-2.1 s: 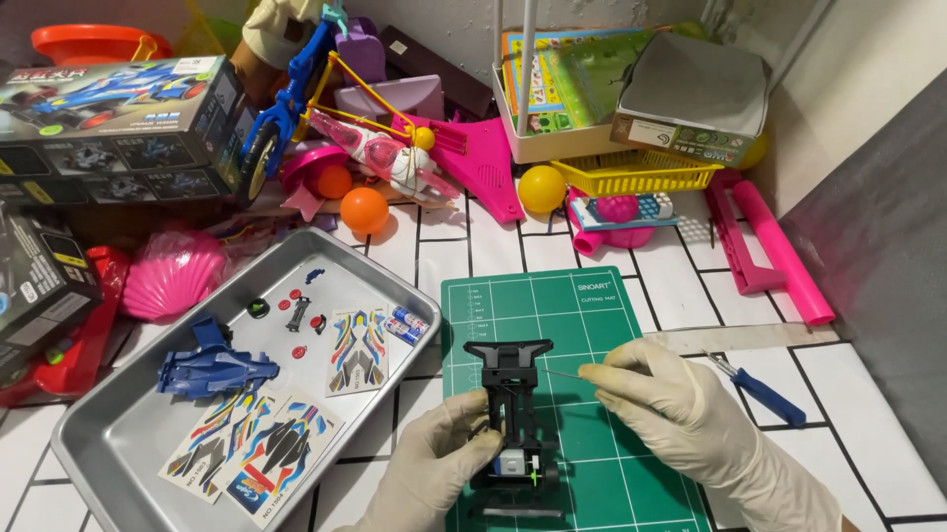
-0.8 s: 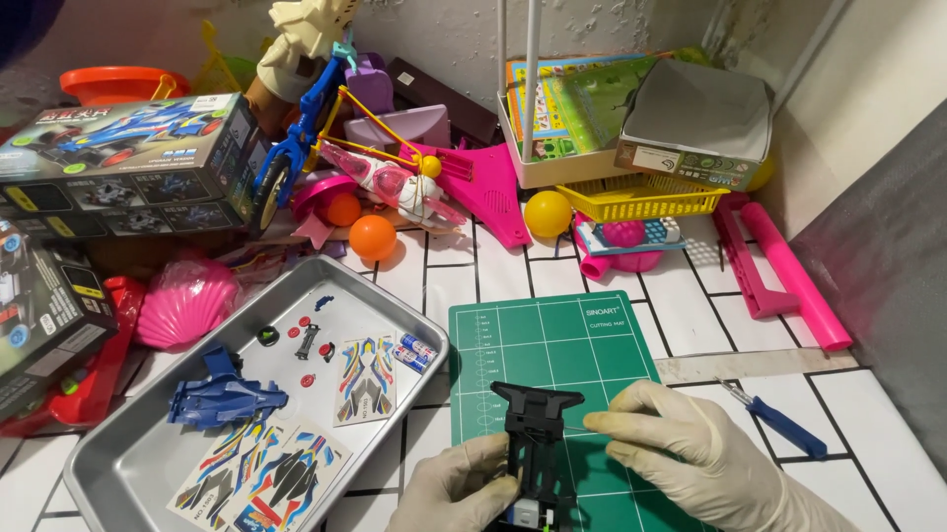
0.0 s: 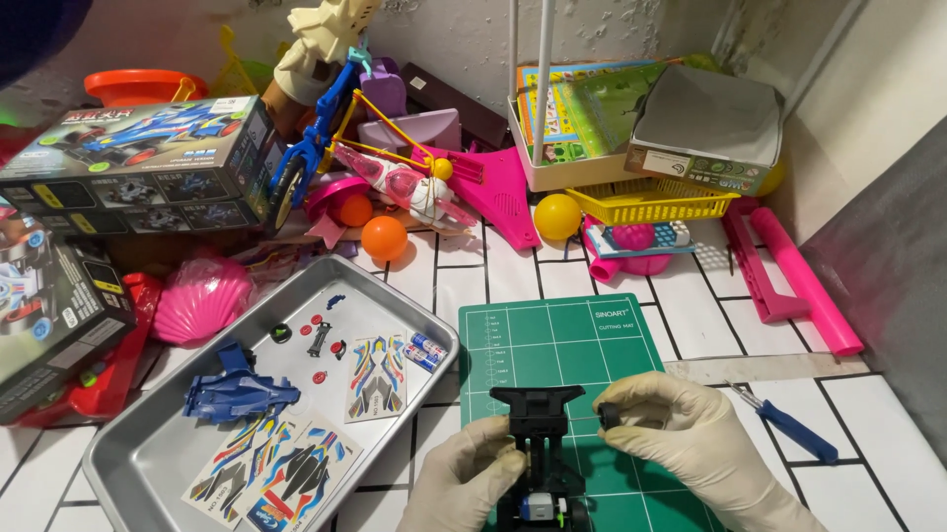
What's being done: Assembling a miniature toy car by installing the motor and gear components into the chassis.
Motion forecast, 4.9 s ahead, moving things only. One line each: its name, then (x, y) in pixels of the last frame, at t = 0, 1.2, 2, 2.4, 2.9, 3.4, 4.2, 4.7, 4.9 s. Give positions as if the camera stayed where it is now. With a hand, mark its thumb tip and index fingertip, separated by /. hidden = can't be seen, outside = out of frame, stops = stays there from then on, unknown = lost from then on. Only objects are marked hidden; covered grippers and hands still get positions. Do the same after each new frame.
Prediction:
black toy car chassis: (540, 461) (549, 478) (553, 485) (556, 485) (580, 467) (585, 446) (588, 456) stops
metal axle with black wheel: (607, 415) (598, 432) (593, 435) (593, 437) hidden hidden hidden hidden hidden
left hand: (519, 452)/(517, 424) (536, 471)/(544, 430) (537, 479)/(546, 437) (540, 477)/(551, 439) (567, 461)/(560, 428) (571, 437)/(565, 409) (275, 332)/(258, 348) (234, 340)/(228, 353) (268, 345)/(233, 348)
right hand: (602, 437)/(602, 401) (595, 456)/(597, 417) (592, 460)/(592, 423) (596, 443)/(592, 390) (591, 401)/(582, 378) (577, 387)/(580, 356) (568, 413)/(580, 365) (573, 407)/(584, 366) (574, 407)/(584, 367)

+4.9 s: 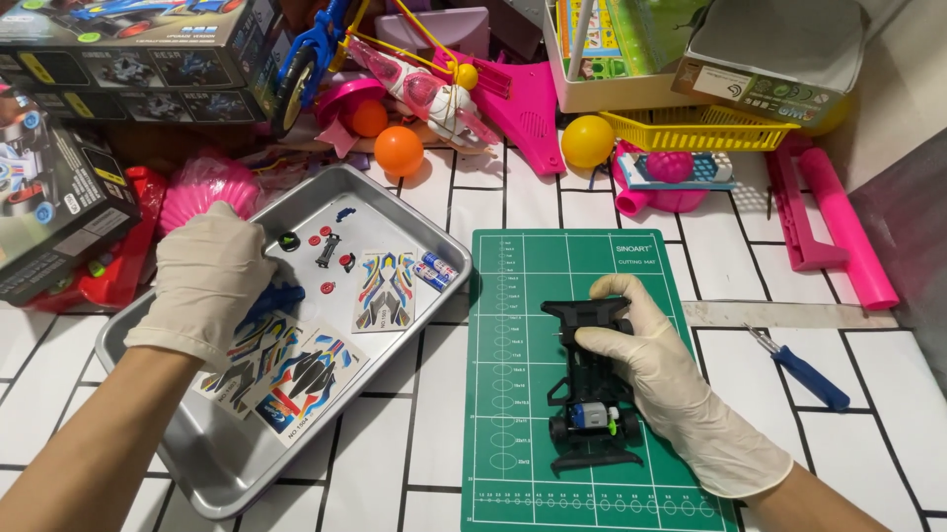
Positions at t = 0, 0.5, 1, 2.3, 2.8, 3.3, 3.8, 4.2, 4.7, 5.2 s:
black toy car chassis: (592, 384) (592, 383) (592, 385) (592, 385) (592, 384) (593, 384) (589, 380) (582, 370) (575, 375) (577, 379)
small black wheel: hidden hidden hidden hidden hidden (327, 264) (501, 354) (519, 322) (527, 328) (529, 331)
blue toy car body shell: (274, 300) (274, 300) (274, 300) (254, 328) (262, 349) (246, 312) stops
left hand: (271, 254)/(235, 253) (292, 244)/(278, 232) (274, 263)/(255, 260) (282, 262)/(274, 259) (299, 261)/(301, 258) (324, 275)/(328, 250) (475, 362)/(518, 339) (524, 334)/(528, 305) (526, 339)/(530, 312) (528, 342)/(531, 316)

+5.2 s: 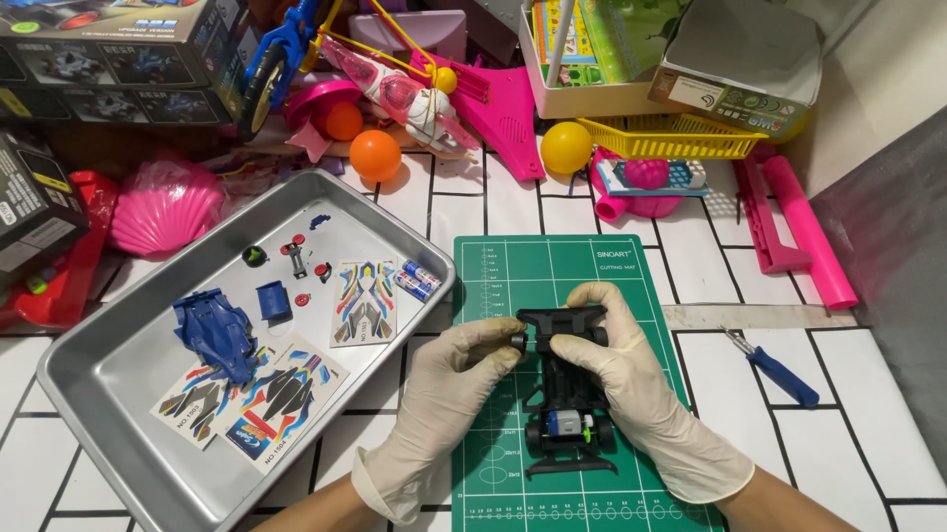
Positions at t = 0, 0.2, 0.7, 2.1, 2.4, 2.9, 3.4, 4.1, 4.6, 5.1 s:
black toy car chassis: (567, 389) (567, 389) (566, 392) (566, 407) stops
small black wheel: (518, 341) (517, 341) (518, 345) (520, 354) stops
left hand: (517, 353)/(520, 326) (517, 351)/(520, 326) (518, 358)/(519, 330) (521, 363)/(522, 341) (522, 363)/(521, 346) (525, 374)/(519, 339) (522, 371)/(514, 350) (524, 376)/(512, 355) (519, 368)/(512, 352) (523, 375)/(516, 352)
right hand: (557, 342)/(570, 309) (557, 343)/(568, 310) (556, 346)/(569, 313) (559, 356)/(584, 335) stops

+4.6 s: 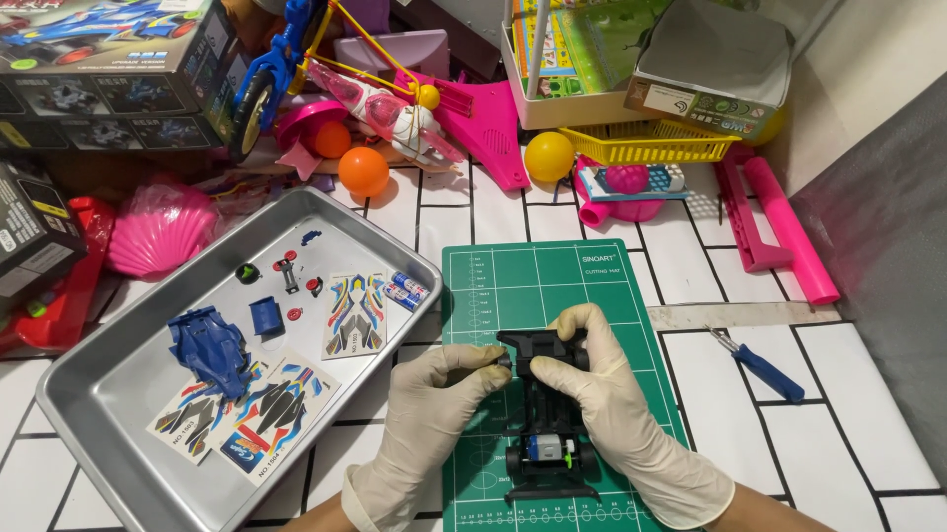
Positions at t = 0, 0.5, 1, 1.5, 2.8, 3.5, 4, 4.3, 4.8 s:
black tire with green piece: (247, 273) (247, 273) (247, 273) (247, 273) (247, 273) (247, 273) (285, 268) (308, 264) (348, 258)
left hand: (505, 373)/(498, 357) (508, 379)/(500, 357) (506, 374)/(498, 354) (507, 375)/(501, 355) (505, 369)/(498, 348) (503, 377)/(499, 347) (248, 263)/(253, 248) (249, 268)/(254, 268) (353, 278)/(361, 234)
right hand: (537, 363)/(563, 342) (538, 364)/(561, 341) (535, 364)/(562, 342) (536, 365)/(561, 344) (582, 321)/(543, 303) (522, 371)/(538, 312) (507, 385)/(536, 314) (511, 380)/(539, 314) (510, 376)/(539, 310)

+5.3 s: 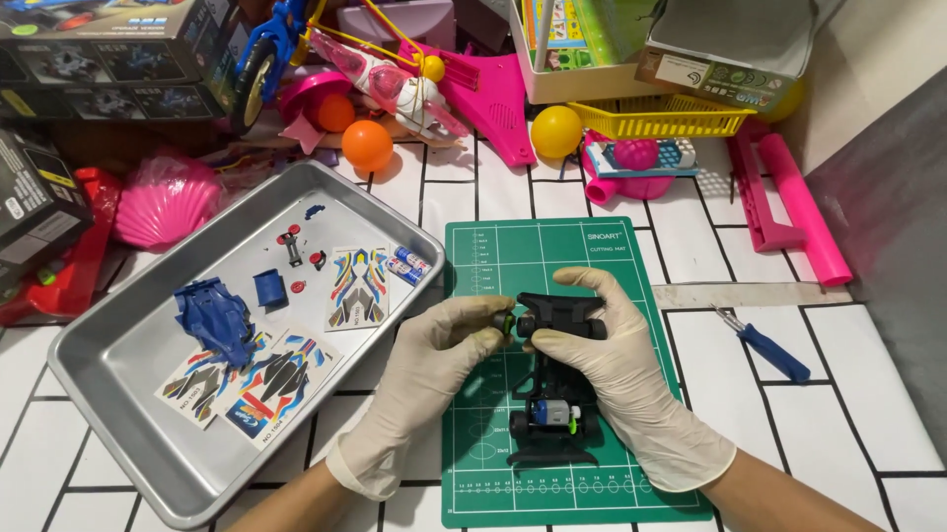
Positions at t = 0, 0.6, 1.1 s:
left hand: (511, 333)/(505, 297) (506, 345)/(507, 315) (514, 354)/(500, 336)

